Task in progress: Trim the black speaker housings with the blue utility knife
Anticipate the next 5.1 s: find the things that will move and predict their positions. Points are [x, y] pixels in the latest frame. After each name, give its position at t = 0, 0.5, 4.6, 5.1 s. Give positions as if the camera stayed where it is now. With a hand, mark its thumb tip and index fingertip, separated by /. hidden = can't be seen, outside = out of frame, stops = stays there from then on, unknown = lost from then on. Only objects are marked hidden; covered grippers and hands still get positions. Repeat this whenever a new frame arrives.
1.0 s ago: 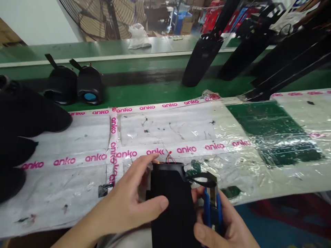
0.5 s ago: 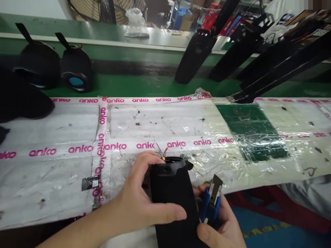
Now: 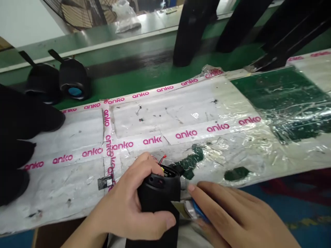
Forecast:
blue utility knife: [195, 210] [186, 197] [196, 192] [211, 190]
black speaker housing: [159, 205] [162, 197] [169, 194] [168, 209]
left hand: [167, 214]/[163, 185] [172, 216]/[167, 186] [171, 204]/[170, 180] [174, 200]/[169, 182]
right hand: [204, 203]/[187, 189] [210, 193]/[183, 183] [224, 204]/[196, 184] [233, 202]/[223, 204]

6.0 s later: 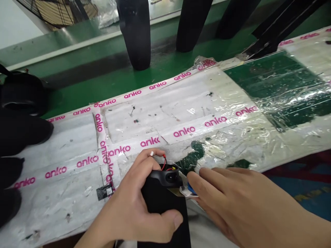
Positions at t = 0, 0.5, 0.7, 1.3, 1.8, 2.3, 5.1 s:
blue utility knife: [189, 191] [189, 191] [189, 192] [187, 188] [182, 182] [239, 166] hidden
black speaker housing: [163, 207] [164, 206] [164, 206] [166, 206] [163, 210] [160, 211] [50, 85]
black speaker housing: [136, 33] [136, 33] [136, 33] [136, 33] [136, 33] [136, 33] [160, 203]
left hand: [173, 210]/[164, 184] [173, 210]/[162, 184] [173, 210]/[162, 183] [171, 208]/[168, 182] [172, 201]/[162, 181] [167, 213]/[154, 180] [184, 229]/[149, 148]
right hand: [209, 195]/[192, 188] [215, 199]/[192, 188] [213, 198]/[193, 189] [204, 192]/[193, 190] [203, 186]/[191, 186] [225, 174]/[222, 164] unknown

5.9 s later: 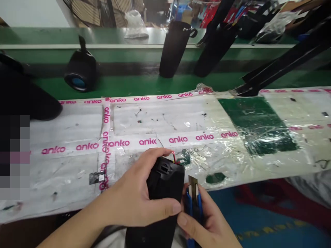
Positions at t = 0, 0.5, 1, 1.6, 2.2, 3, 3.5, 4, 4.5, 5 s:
blue utility knife: [194, 209] [200, 195] [199, 196] [200, 199] [195, 195] [181, 195] [169, 195] [164, 192] [177, 193] [173, 188]
black speaker housing: [161, 201] [171, 203] [171, 201] [174, 201] [176, 202] [159, 205] [133, 200] [130, 196] [141, 198] [130, 197]
left hand: [176, 205]/[170, 154] [185, 216]/[189, 161] [184, 215]/[191, 166] [187, 211]/[191, 165] [185, 202]/[194, 168] [170, 190]/[164, 160] [127, 188]/[127, 153] [141, 197]/[131, 148] [140, 192]/[140, 148] [148, 200]/[139, 163]
right hand: [184, 206]/[180, 186] [216, 192]/[195, 181] [225, 197]/[199, 183] [219, 197]/[197, 185] [223, 215]/[203, 195] unknown

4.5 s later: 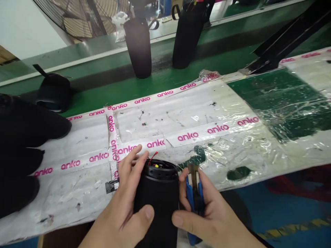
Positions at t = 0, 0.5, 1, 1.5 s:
blue utility knife: [194, 198] [188, 193] [184, 195] [185, 199]
black speaker housing: [157, 205] [145, 205] [158, 204] [160, 203]
left hand: [154, 201]/[147, 154] [164, 208]/[149, 169] [169, 210]/[164, 172] [170, 207]/[171, 164]
right hand: [172, 209]/[176, 180] [182, 196]/[169, 185] [205, 196]/[182, 182] [202, 198]/[182, 184]

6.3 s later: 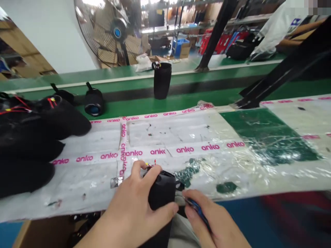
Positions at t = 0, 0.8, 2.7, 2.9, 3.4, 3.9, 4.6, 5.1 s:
blue utility knife: [198, 210] [188, 198] [199, 202] [187, 194] [208, 191] [195, 199] [185, 196] [194, 195]
black speaker housing: [159, 205] [169, 203] [169, 200] [168, 200] [175, 206] [171, 205] [171, 199] [175, 208]
left hand: [170, 203]/[161, 170] [176, 210]/[172, 175] [172, 199]/[175, 170] [171, 202]/[173, 166] [190, 219]/[181, 169] [174, 212]/[171, 179] [171, 213]/[180, 175] [186, 206]/[187, 183]
right hand: [192, 208]/[180, 194] [201, 195]/[184, 184] [212, 205]/[193, 191] [202, 192]/[186, 184] [194, 190]/[193, 177] [198, 198]/[186, 184] [204, 202]/[186, 184] [216, 207]/[203, 201]

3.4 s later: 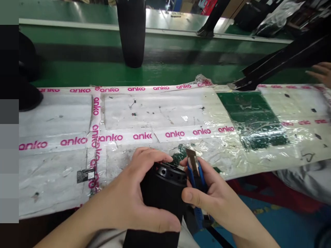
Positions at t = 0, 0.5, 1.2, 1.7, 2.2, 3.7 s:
blue utility knife: [197, 185] [185, 200] [170, 189] [179, 187] [199, 203] hidden
left hand: [175, 222]/[169, 161] [156, 215]/[156, 176] [152, 213]/[169, 172] [171, 204]/[175, 179] [161, 202]/[164, 166] [161, 210]/[169, 163]
right hand: [182, 186]/[180, 166] [187, 199]/[174, 181] [189, 193]/[173, 177] [200, 196]/[189, 195] [211, 198]/[190, 184] unknown

